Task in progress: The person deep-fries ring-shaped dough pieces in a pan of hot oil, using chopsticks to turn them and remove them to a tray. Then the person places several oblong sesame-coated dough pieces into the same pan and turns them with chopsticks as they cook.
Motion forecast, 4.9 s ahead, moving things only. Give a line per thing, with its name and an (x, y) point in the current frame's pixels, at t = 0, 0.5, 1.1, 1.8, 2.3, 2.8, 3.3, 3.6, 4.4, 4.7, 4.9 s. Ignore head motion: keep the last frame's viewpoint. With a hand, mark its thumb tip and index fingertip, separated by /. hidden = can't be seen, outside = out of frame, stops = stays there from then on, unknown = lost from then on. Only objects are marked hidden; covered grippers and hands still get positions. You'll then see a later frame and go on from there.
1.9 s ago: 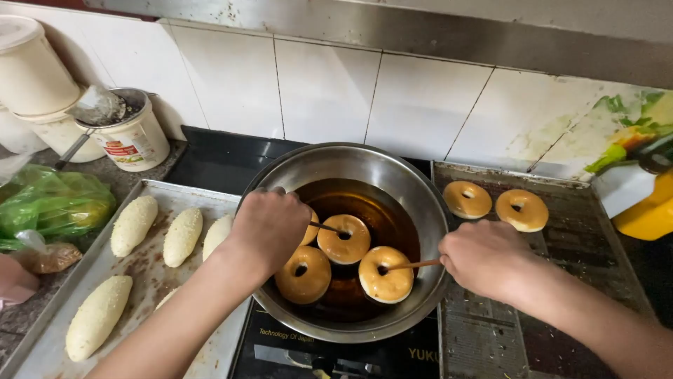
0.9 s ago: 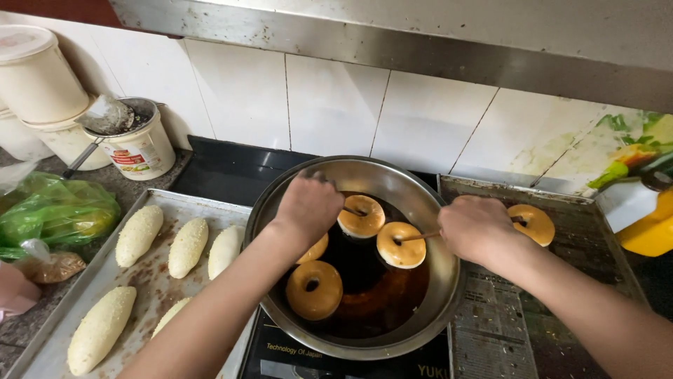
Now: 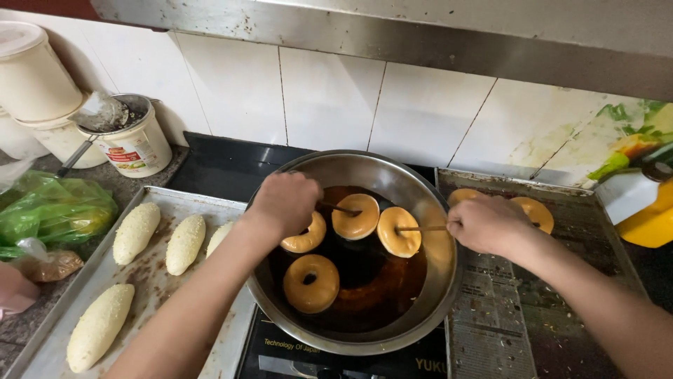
golden ring doughnut: (355, 216) (373, 206) (373, 182) (375, 188) (365, 189) (368, 195) (368, 198) stops
golden ring doughnut: (400, 232) (397, 211) (399, 185) (406, 184) (402, 189) (404, 194) (403, 197) stops
dark wooden chopstick: (334, 207) (322, 202) (319, 186) (318, 189) (311, 189) (317, 194) (316, 198) stops
light brown wooden chopstick: (426, 228) (435, 220) (441, 198) (442, 192) (439, 194) (442, 198) (441, 202) (440, 204) stops
left hand: (306, 211)/(303, 206) (288, 207)/(308, 201) (278, 197)/(296, 188) (277, 200)/(298, 191) (277, 200)/(293, 188) (279, 203)/(298, 194) stops
right hand: (455, 229)/(457, 239) (481, 233)/(467, 242) (482, 214)/(470, 224) (479, 210)/(468, 214) (478, 211)/(468, 217) (480, 213)/(471, 224) (473, 215)/(466, 226) (472, 216)/(468, 228) (471, 218)/(465, 226) stops

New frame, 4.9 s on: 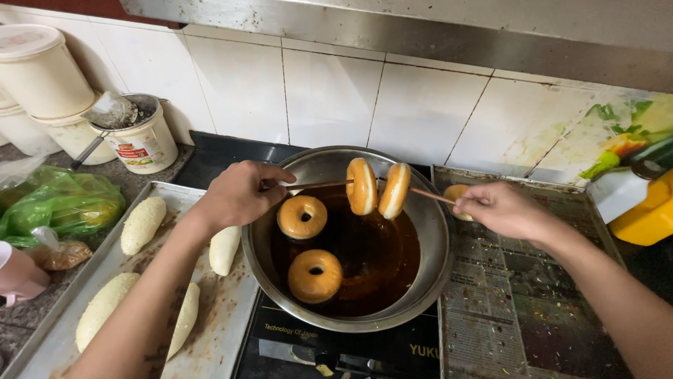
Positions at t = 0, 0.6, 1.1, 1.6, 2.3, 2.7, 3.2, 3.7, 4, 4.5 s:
golden ring doughnut: (361, 186) (360, 188) (366, 167) (365, 164) (361, 170) (361, 184) (365, 168) (369, 161) (372, 202) (379, 196)
golden ring doughnut: (395, 191) (394, 192) (402, 166) (394, 174) (396, 177) (394, 190) (403, 164) (413, 159) (404, 196) (413, 185)
dark wooden chopstick: (313, 185) (313, 187) (315, 173) (315, 174) (312, 183) (314, 193) (315, 181) (313, 178) (326, 212) (333, 210)
light brown wooden chopstick: (430, 195) (429, 196) (439, 176) (432, 183) (431, 183) (427, 196) (444, 175) (451, 171) (436, 202) (444, 192)
left hand: (282, 192)/(295, 183) (280, 194)/(293, 185) (274, 190)/(290, 184) (282, 197)/(291, 187) (273, 204)/(290, 196) (278, 208)/(292, 202) (275, 208)/(289, 196) (276, 201)/(286, 194) (296, 231)/(309, 224) (305, 231)/(312, 224)
right hand: (459, 208)/(455, 215) (462, 209)/(456, 217) (480, 197)/(470, 203) (470, 201)/(462, 203) (471, 205)/(461, 209) (462, 215)/(450, 216) (482, 197)/(468, 198) (491, 191)/(477, 199) (469, 222)/(458, 223) (485, 214)/(473, 217)

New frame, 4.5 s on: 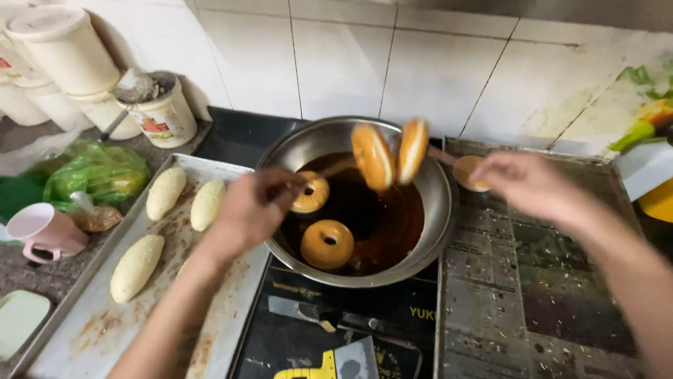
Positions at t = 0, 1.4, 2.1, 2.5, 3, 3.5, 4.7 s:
golden ring doughnut: (372, 157) (502, 243) (476, 231) (474, 216) (490, 217) stops
golden ring doughnut: (412, 151) (566, 198) (605, 228) (594, 212) (589, 202) (587, 195) (582, 191)
dark wooden chopstick: (329, 172) (504, 271) (498, 236) (498, 216) (518, 204) (508, 195) (284, 205)
light brown wooden chopstick: (444, 157) (633, 220) (659, 251) (647, 225) (639, 203) (638, 193) (374, 237)
left hand: (301, 190)/(309, 185) (476, 312)/(481, 288) (479, 257)/(482, 258) (474, 222)/(478, 232) (486, 225)/(488, 235) (468, 228)/(469, 224) (230, 218)/(236, 225)
right hand: (483, 178)/(472, 182) (671, 243)/(649, 250) outside/(667, 275) (669, 239)/(658, 247) outside/(671, 217) outside (404, 232)/(403, 242)

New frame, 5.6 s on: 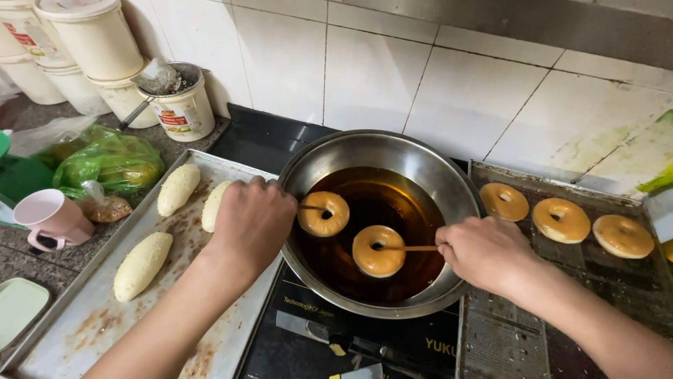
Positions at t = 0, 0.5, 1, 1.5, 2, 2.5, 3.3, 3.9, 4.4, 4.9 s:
golden ring doughnut: (323, 214) (329, 230) (337, 246) (340, 245) (356, 237) (353, 196) (359, 202) stops
golden ring doughnut: (379, 251) (386, 256) (385, 250) (389, 248) (380, 239) (390, 202) (389, 208) (399, 205) stops
dark wooden chopstick: (309, 207) (316, 227) (328, 242) (325, 241) (310, 231) (296, 202) (306, 205) stops
light brown wooden chopstick: (412, 248) (418, 251) (416, 249) (413, 246) (421, 242) (436, 215) (432, 218) (441, 214) stops
left hand: (270, 209)/(273, 215) (281, 225)/(285, 235) (300, 235)/(298, 244) (294, 238)/(297, 247) (275, 229)/(296, 226) (257, 213)/(274, 202) (267, 213)/(285, 205) (259, 213)/(276, 203) stops
right hand: (441, 251)/(447, 262) (450, 254)/(453, 266) (443, 252)/(448, 264) (440, 247)/(446, 262) (457, 252)/(450, 254) (480, 235)/(465, 240) (464, 229)/(455, 235) (475, 229)/(464, 231) stops

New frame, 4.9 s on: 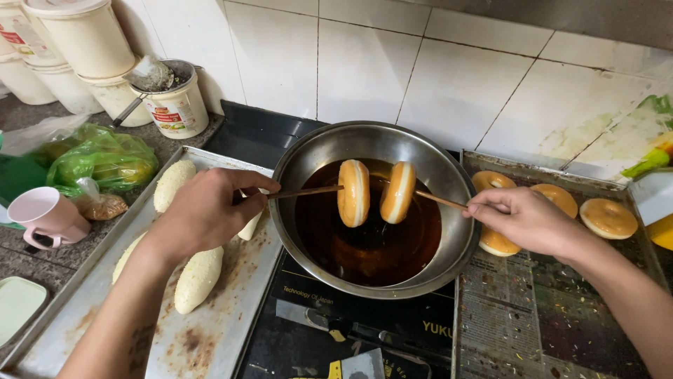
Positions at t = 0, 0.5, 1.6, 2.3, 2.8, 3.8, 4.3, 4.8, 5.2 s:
left hand: (263, 199)/(279, 192) (262, 198)/(279, 192) (262, 199)/(277, 192) (265, 199)/(278, 192) (264, 199)/(278, 192) (262, 198)/(276, 192) (263, 199)/(276, 192) (258, 194)/(273, 185) (269, 215)/(282, 204)

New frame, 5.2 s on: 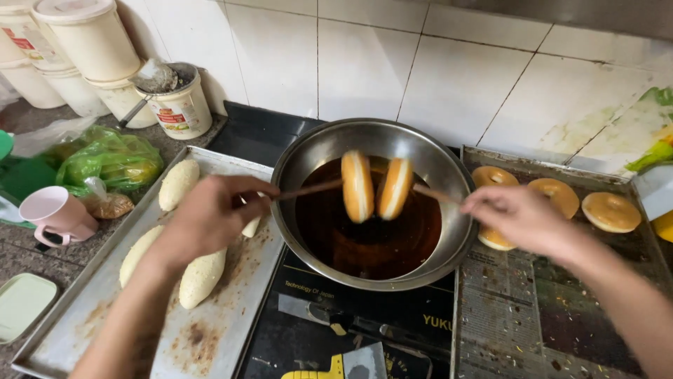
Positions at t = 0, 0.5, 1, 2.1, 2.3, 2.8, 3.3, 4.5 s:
golden ring doughnut: (357, 186) (366, 169) (369, 162) (365, 192) (363, 157) (362, 182) (358, 203) (364, 188)
golden ring doughnut: (395, 188) (406, 163) (414, 158) (401, 189) (416, 160) (409, 179) (396, 195) (408, 185)
dark wooden chopstick: (309, 189) (310, 178) (306, 171) (316, 199) (304, 168) (310, 188) (309, 205) (313, 199)
light brown wooden chopstick: (435, 195) (449, 173) (459, 171) (437, 198) (459, 176) (447, 191) (431, 206) (446, 196)
left hand: (268, 208)/(281, 198) (266, 198)/(282, 184) (259, 191)/(276, 184) (278, 214)/(291, 203) (260, 190)/(273, 183) (269, 208)/(286, 199) (273, 215)/(287, 207) (274, 224)/(289, 206)
right hand: (474, 212)/(461, 210) (496, 195)/(480, 197) (502, 190)/(485, 195) (474, 216)/(461, 217) (505, 200)/(489, 205) (488, 214)/(472, 214) (465, 226)/(456, 226) (479, 217)/(464, 216)

